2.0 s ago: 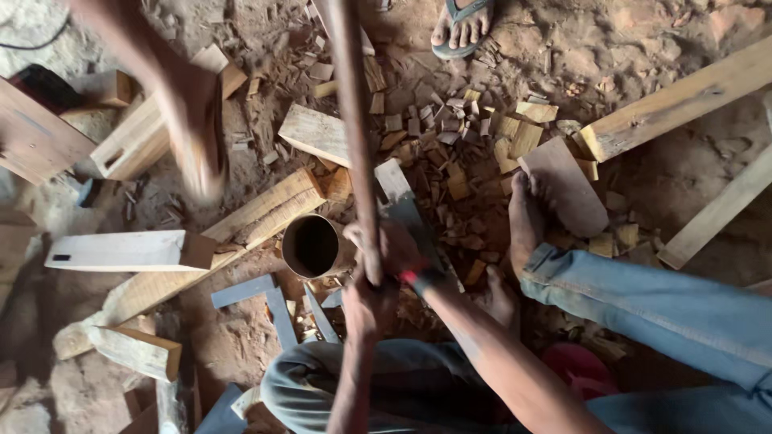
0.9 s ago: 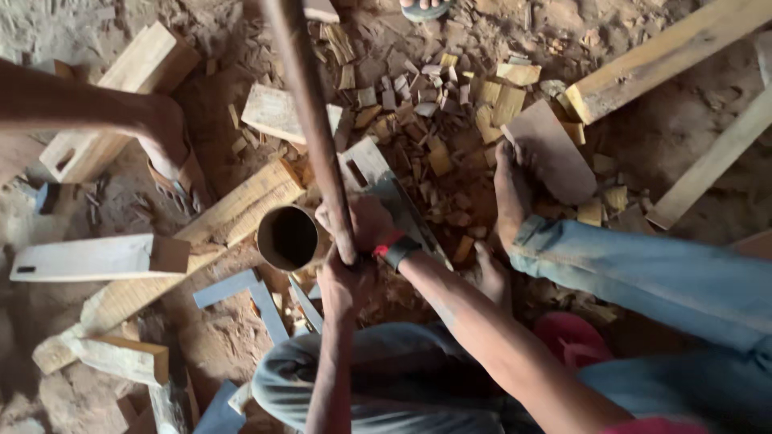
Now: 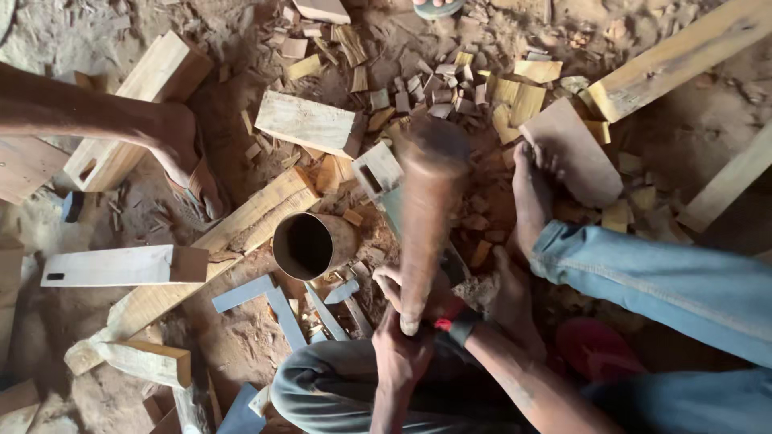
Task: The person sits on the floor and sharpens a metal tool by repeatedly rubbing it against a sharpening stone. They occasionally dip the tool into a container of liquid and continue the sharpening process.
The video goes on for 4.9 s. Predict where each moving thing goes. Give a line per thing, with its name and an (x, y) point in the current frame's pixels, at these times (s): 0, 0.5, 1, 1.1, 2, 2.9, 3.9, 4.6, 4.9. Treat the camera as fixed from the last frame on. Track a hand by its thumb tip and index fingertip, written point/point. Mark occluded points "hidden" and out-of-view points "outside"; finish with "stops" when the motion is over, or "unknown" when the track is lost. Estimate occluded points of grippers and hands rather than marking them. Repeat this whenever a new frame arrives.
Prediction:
adze with long wooden handle: (422, 247) (393, 217) (327, 156) (408, 246) (334, 162) (450, 218) (314, 137) (340, 181) (344, 191)
left hand: (419, 315)/(407, 292) (413, 307)/(406, 286) (395, 278)/(387, 270) (421, 318)/(406, 295) (399, 269)/(387, 260) (433, 308)/(419, 289) (382, 267)/(379, 258) (411, 293)/(404, 285) (392, 289)/(389, 272)
right hand: (381, 293)/(383, 289) (372, 277)/(376, 273) (349, 245)/(357, 240) (373, 288)/(379, 282) (354, 239)/(357, 228) (395, 284)/(393, 269) (340, 230)/(342, 219) (360, 263)/(370, 257) (356, 262)/(364, 254)

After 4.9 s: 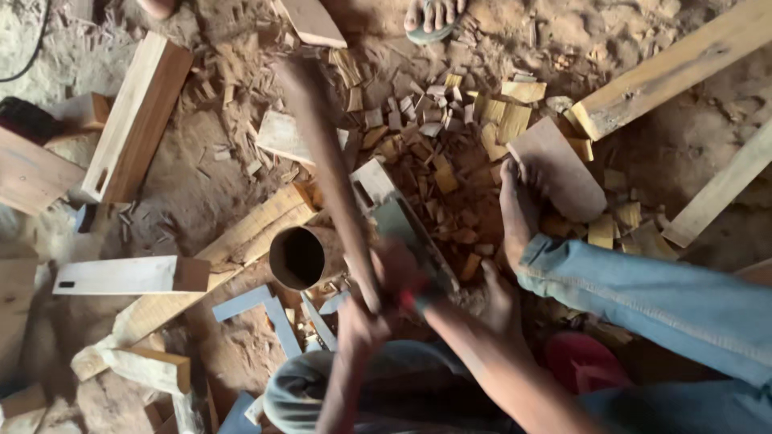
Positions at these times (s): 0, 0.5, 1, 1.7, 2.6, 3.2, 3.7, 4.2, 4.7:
adze with long wooden handle: (341, 205) (414, 273) (384, 258) (381, 241) (349, 200) (368, 204) (320, 157) (308, 161) (314, 206)
left hand: (386, 301)/(384, 284) (410, 325)/(400, 305) (413, 323)/(396, 300) (406, 316)/(393, 298) (402, 286)/(394, 282) (408, 288)/(399, 276) (388, 272)/(380, 267) (379, 274)/(374, 270) (388, 303)/(378, 289)
right hand: (353, 274)/(361, 266) (372, 299)/(377, 290) (370, 301)/(374, 292) (366, 285)/(367, 274) (353, 257)/(358, 250) (360, 264)/(366, 258) (342, 240)/(349, 233) (334, 243)/(343, 235) (347, 263)/(348, 243)

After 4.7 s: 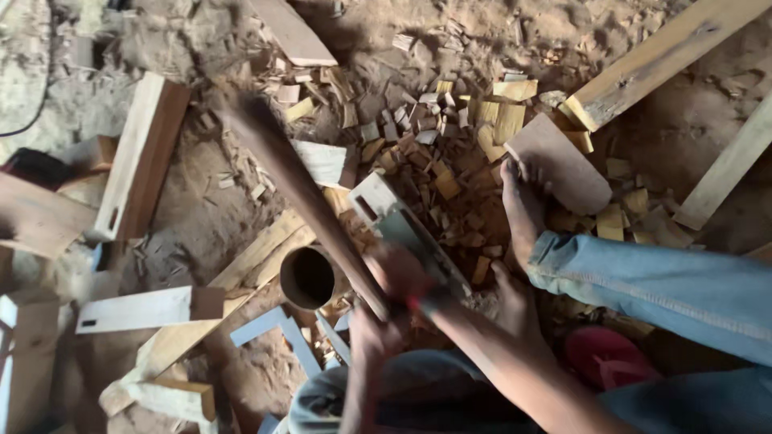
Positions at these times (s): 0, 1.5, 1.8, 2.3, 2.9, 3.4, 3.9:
adze with long wooden handle: (320, 223) (481, 86) (499, 116) (541, 122) (542, 125) (552, 125) (552, 125)
gray-green sharpening stone: (399, 231) (393, 241) (387, 270) (379, 319) (370, 307) (359, 297) (374, 311)
left hand: (402, 313)/(390, 299) (433, 227)/(398, 223) (413, 258)/(397, 241) (425, 301)/(413, 268) (401, 294)/(386, 267) (405, 298)/(381, 280) (413, 312)/(394, 294)
right hand: (357, 276)/(357, 256) (445, 104)/(457, 114) (461, 140)/(485, 144) (523, 138)/(536, 155) (504, 142)/(519, 147) (497, 211)/(510, 194) (449, 265)/(413, 209)

